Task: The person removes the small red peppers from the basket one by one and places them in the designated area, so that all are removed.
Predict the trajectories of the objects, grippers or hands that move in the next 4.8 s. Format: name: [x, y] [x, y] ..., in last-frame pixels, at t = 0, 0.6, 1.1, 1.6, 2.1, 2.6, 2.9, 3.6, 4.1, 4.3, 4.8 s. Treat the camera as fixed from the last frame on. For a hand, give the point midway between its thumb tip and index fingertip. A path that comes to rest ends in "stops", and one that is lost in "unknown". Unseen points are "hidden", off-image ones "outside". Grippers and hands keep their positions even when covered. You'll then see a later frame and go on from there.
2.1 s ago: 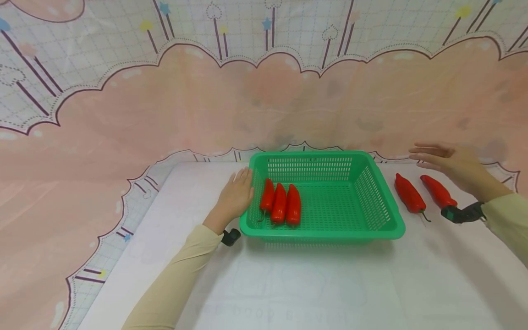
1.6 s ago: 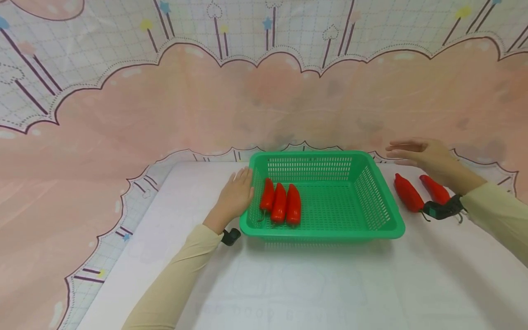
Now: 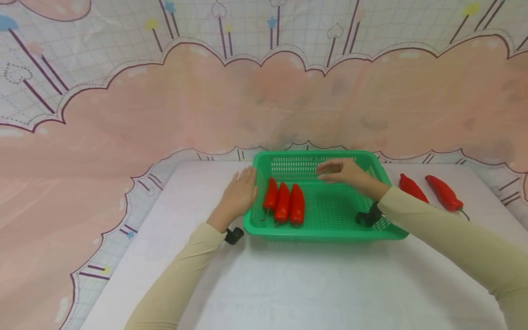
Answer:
right hand: [312, 174] [301, 183] [298, 187] [296, 189] [296, 193] stops

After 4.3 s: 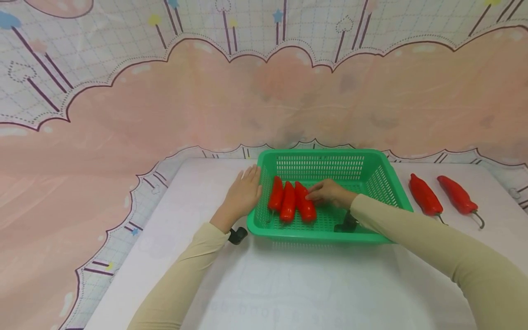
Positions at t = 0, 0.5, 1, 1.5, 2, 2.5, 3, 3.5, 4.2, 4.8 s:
small red pepper: [305, 203] [307, 202] [307, 201] [308, 200] [308, 200] [308, 197] [307, 192] [306, 182] [306, 164] [311, 155]
right hand: [301, 196] [302, 196] [303, 200] [304, 199] [304, 199] [304, 196] [303, 192] [303, 182] [306, 164] [311, 157]

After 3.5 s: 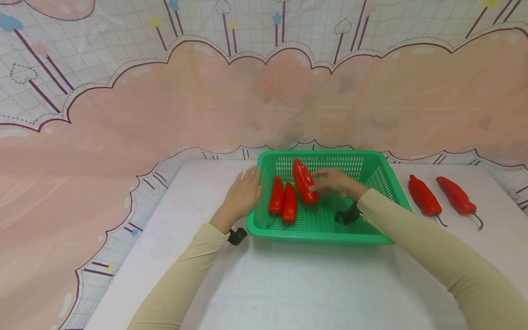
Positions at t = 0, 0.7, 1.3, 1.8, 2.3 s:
small red pepper: [305, 182] [306, 165] [311, 156] [320, 146] [336, 144]
right hand: [303, 183] [305, 165] [311, 158] [319, 148] [336, 146]

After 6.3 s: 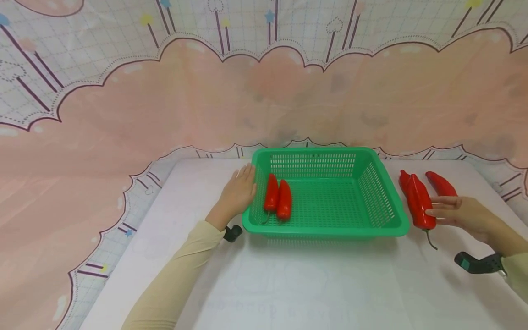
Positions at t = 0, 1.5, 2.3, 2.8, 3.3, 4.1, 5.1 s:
small red pepper: [420, 203] [420, 231] [422, 233] [419, 233] [418, 235] stops
right hand: [421, 206] [421, 229] stops

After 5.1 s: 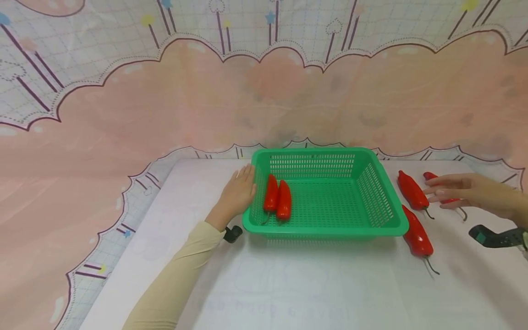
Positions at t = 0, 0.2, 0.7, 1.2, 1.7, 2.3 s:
right hand: [420, 188] [411, 182] [380, 168] [350, 168] [330, 171] [313, 172]

